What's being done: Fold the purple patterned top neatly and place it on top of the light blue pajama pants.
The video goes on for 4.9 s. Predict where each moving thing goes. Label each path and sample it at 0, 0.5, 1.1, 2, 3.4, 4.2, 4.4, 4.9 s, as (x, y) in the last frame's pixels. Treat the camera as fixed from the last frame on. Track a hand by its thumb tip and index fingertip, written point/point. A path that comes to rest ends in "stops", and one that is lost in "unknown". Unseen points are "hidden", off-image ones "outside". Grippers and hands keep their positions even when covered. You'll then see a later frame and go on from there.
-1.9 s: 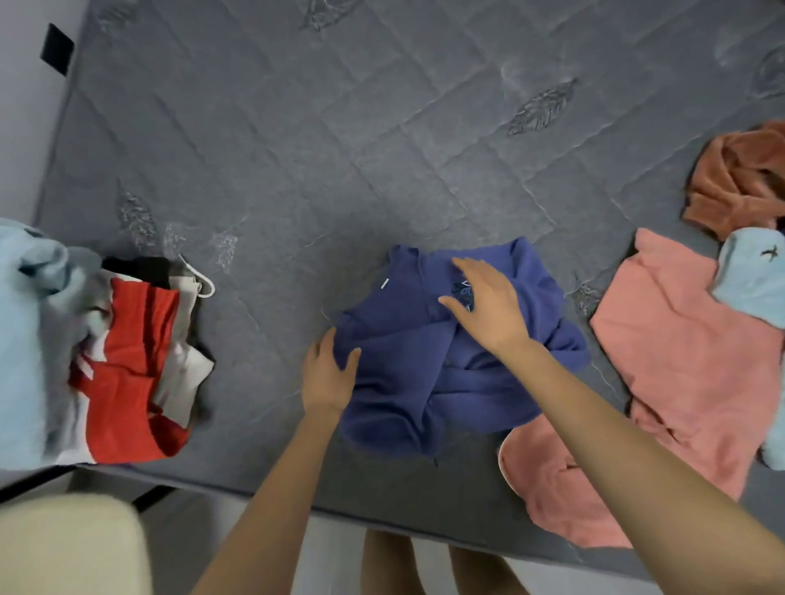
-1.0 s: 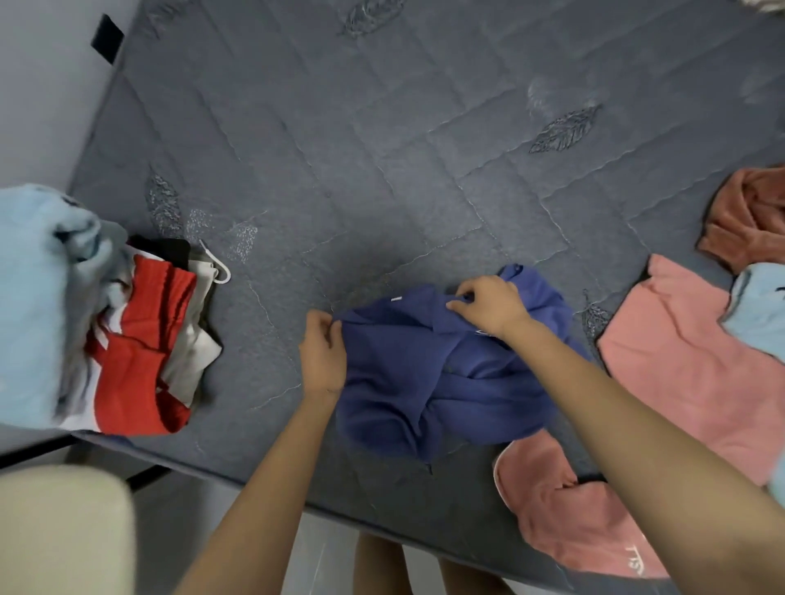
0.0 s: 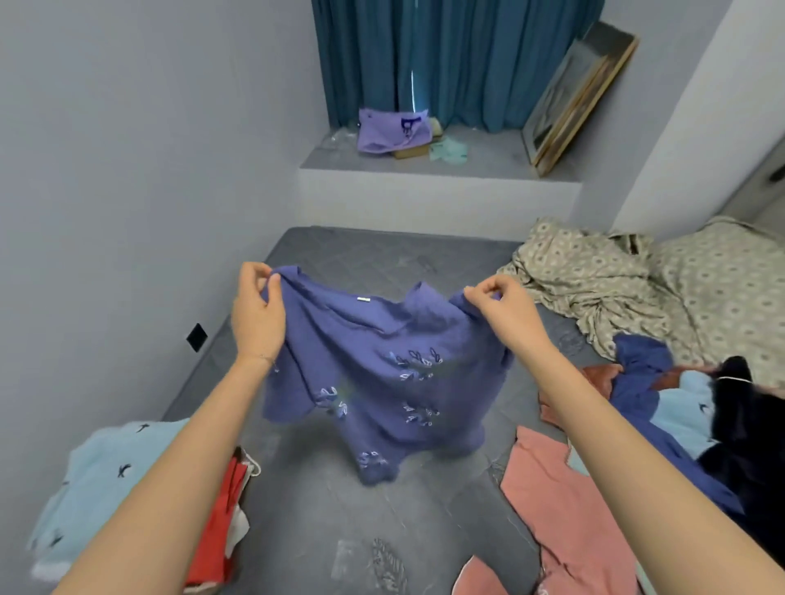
purple patterned top: (383, 374) (372, 402) (389, 450) (445, 452) (399, 438) (395, 457) (394, 454) (403, 459)
left hand: (274, 275)/(272, 276) (223, 240)/(221, 242) (258, 268)/(259, 273) (274, 235)/(274, 253) (359, 359)/(357, 353) (323, 386)/(323, 390) (315, 384)/(313, 389) (365, 399)/(368, 395)
right hand: (465, 290)/(474, 296) (464, 326)/(473, 299) (486, 350)/(488, 364) (559, 247)/(558, 292) (443, 375)/(450, 369) (388, 406)/(393, 396) (396, 399)/(402, 391) (424, 403)/(428, 394)

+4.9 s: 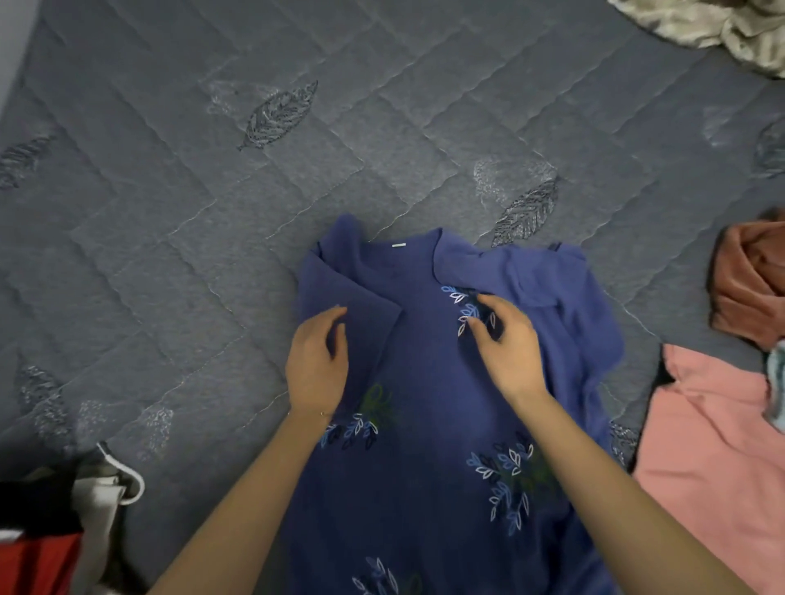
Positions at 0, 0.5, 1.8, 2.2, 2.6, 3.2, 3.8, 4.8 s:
purple patterned top: (429, 423) (437, 420) (456, 409) (458, 411) (436, 415) (436, 415) (439, 406) (435, 487)
left hand: (339, 327)/(343, 311) (439, 296)/(432, 266) (518, 323)/(508, 282) (518, 281)/(521, 282) (492, 315)/(495, 280) (394, 452)/(383, 412) (378, 586)/(326, 553) outside
right hand: (472, 321)/(478, 298) (557, 308)/(607, 282) (598, 300)/(611, 314) (531, 305)/(529, 293) (528, 343)/(534, 315) (549, 477)/(586, 432) (660, 581)/(634, 570) outside

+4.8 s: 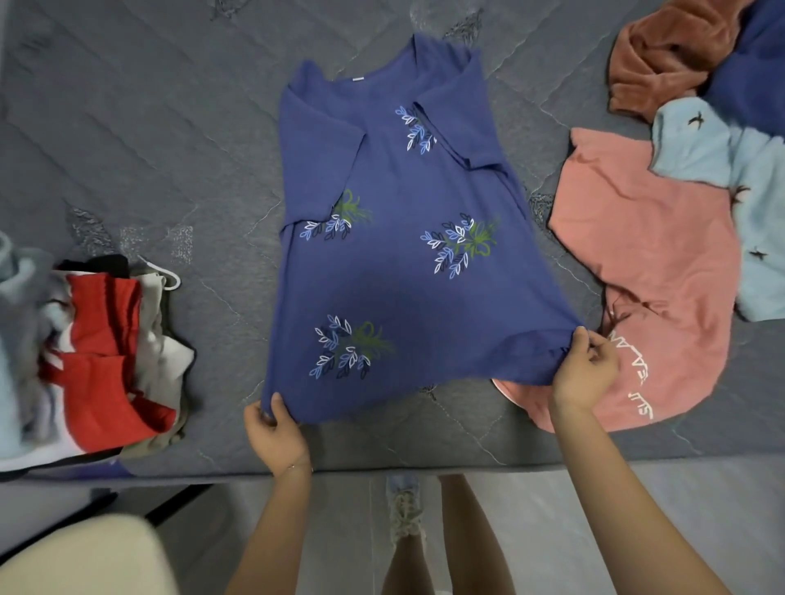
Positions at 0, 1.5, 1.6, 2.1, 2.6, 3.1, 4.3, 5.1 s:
purple patterned top: (399, 252) (396, 199) (396, 198) (396, 193) (382, 148) (388, 156) stops
left hand: (273, 396)/(277, 410) (308, 208)/(296, 224) (308, 211)/(301, 227) (307, 193)/(305, 202) (242, 104)/(242, 101) (310, 117)/(304, 101) (281, 85)/(266, 62) (311, 174)/(288, 156)
right hand: (579, 330)/(576, 335) (459, 179)/(489, 202) (456, 187)/(477, 206) (464, 180)/(466, 187) (502, 62)/(498, 69) (447, 107)/(452, 83) (451, 69)/(477, 47) (495, 71)/(493, 92)

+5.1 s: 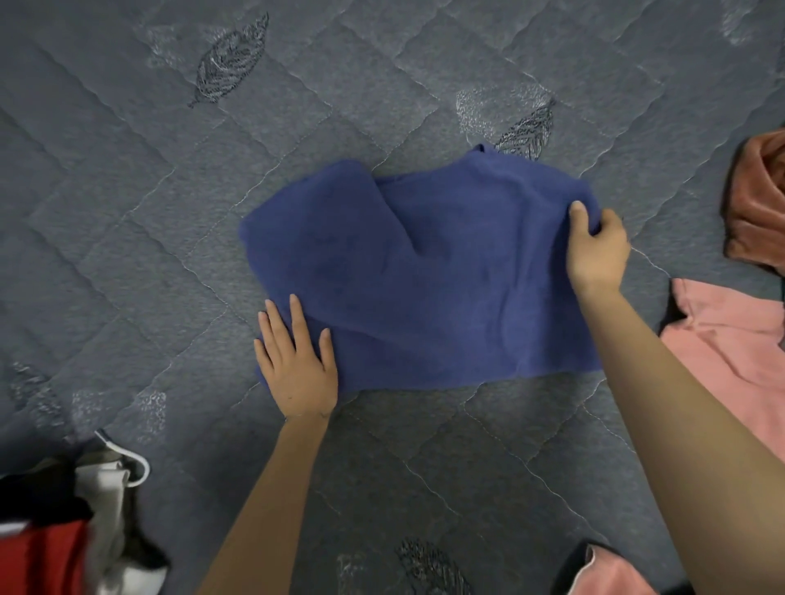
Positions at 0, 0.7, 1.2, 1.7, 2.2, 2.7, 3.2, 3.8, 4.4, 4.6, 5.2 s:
purple patterned top: (423, 276) (433, 281) (443, 283) (470, 268) (440, 278) (363, 287) (299, 307) (301, 305) (282, 422) (299, 419) (237, 534)
left hand: (321, 329)/(291, 301) (283, 371)/(267, 349) (403, 259)/(388, 220) (462, 281)/(448, 239) (580, 336)/(570, 340) (335, 368)/(326, 349) (266, 410)/(226, 391) (290, 402)/(256, 402) (172, 390)/(149, 388) (231, 410)/(200, 414) (204, 460)/(209, 440)
right hand: (579, 206)/(574, 234) (568, 261)/(583, 275) (553, 214)/(583, 201) (561, 198)/(581, 197) (558, 207)/(568, 209) (394, 191)/(411, 198) (320, 249)/(321, 202) (377, 242)/(410, 200) (416, 378)/(435, 370) (396, 354)/(461, 298) (321, 378)/(344, 406)

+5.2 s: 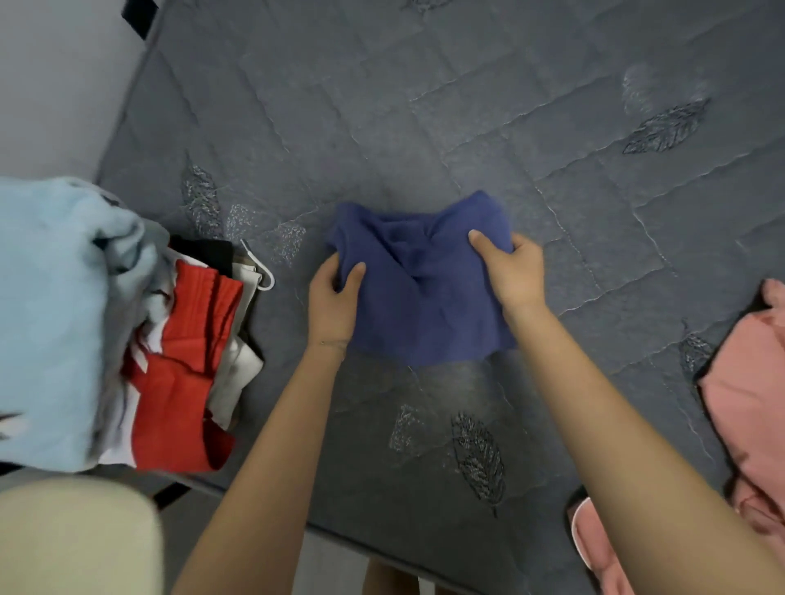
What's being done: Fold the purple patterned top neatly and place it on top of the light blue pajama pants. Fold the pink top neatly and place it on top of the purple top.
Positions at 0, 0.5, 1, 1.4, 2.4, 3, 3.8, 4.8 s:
purple patterned top: (423, 285) (270, 304) outside (49, 313) outside stops
pink top: (751, 423) (751, 423) (751, 423) (751, 423) (751, 423) (751, 423) (676, 447) (662, 382)
left hand: (360, 265)/(362, 255) outside outside outside (416, 459)/(378, 345) outside (757, 420)/(709, 374) (744, 302)/outside
right hand: (472, 233)/(491, 254) (333, 213)/(356, 288) outside (34, 301)/(32, 331) (524, 594)/(641, 447) outside outside outside

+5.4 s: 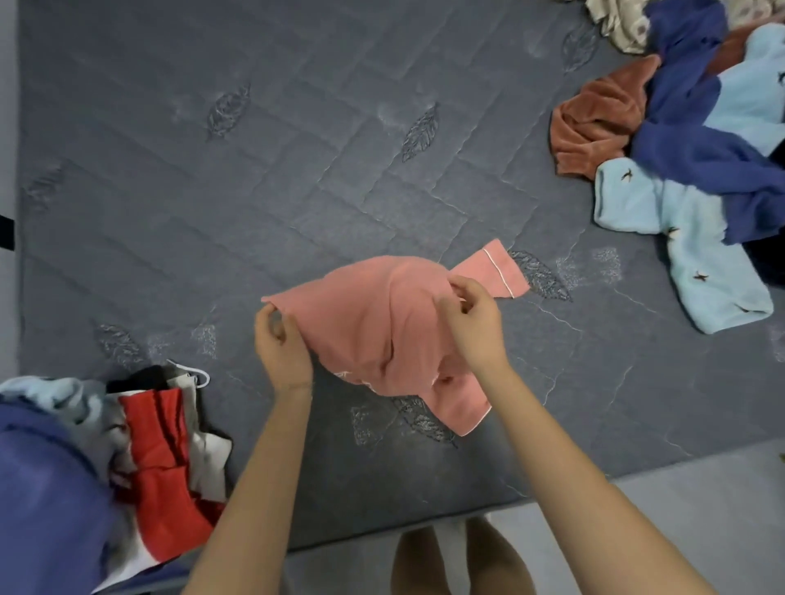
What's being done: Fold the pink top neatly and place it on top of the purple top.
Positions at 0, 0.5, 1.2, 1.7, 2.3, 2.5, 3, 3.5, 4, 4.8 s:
pink top: (392, 329) (395, 324) (409, 338) (390, 387) (360, 497) (391, 485) (337, 349) (345, 286) (418, 348) (408, 346)
left hand: (287, 313)/(282, 303) (416, 385)/(387, 352) (435, 384)/(403, 337) (353, 378)/(382, 370) (300, 324)/(290, 340) (195, 318)/(225, 346) (78, 107)/(132, 86) (214, 46)/(247, 67) (438, 403)/(452, 391) (392, 383)/(359, 354)
right hand: (440, 298)/(440, 283) (433, 401)/(438, 335) (431, 331)/(425, 335) (422, 338)/(429, 360) (319, 336)/(418, 373) (372, 227)/(463, 314) (354, 113)/(446, 229) outside/(320, 55) (461, 355)/(464, 362) (405, 321)/(393, 341)

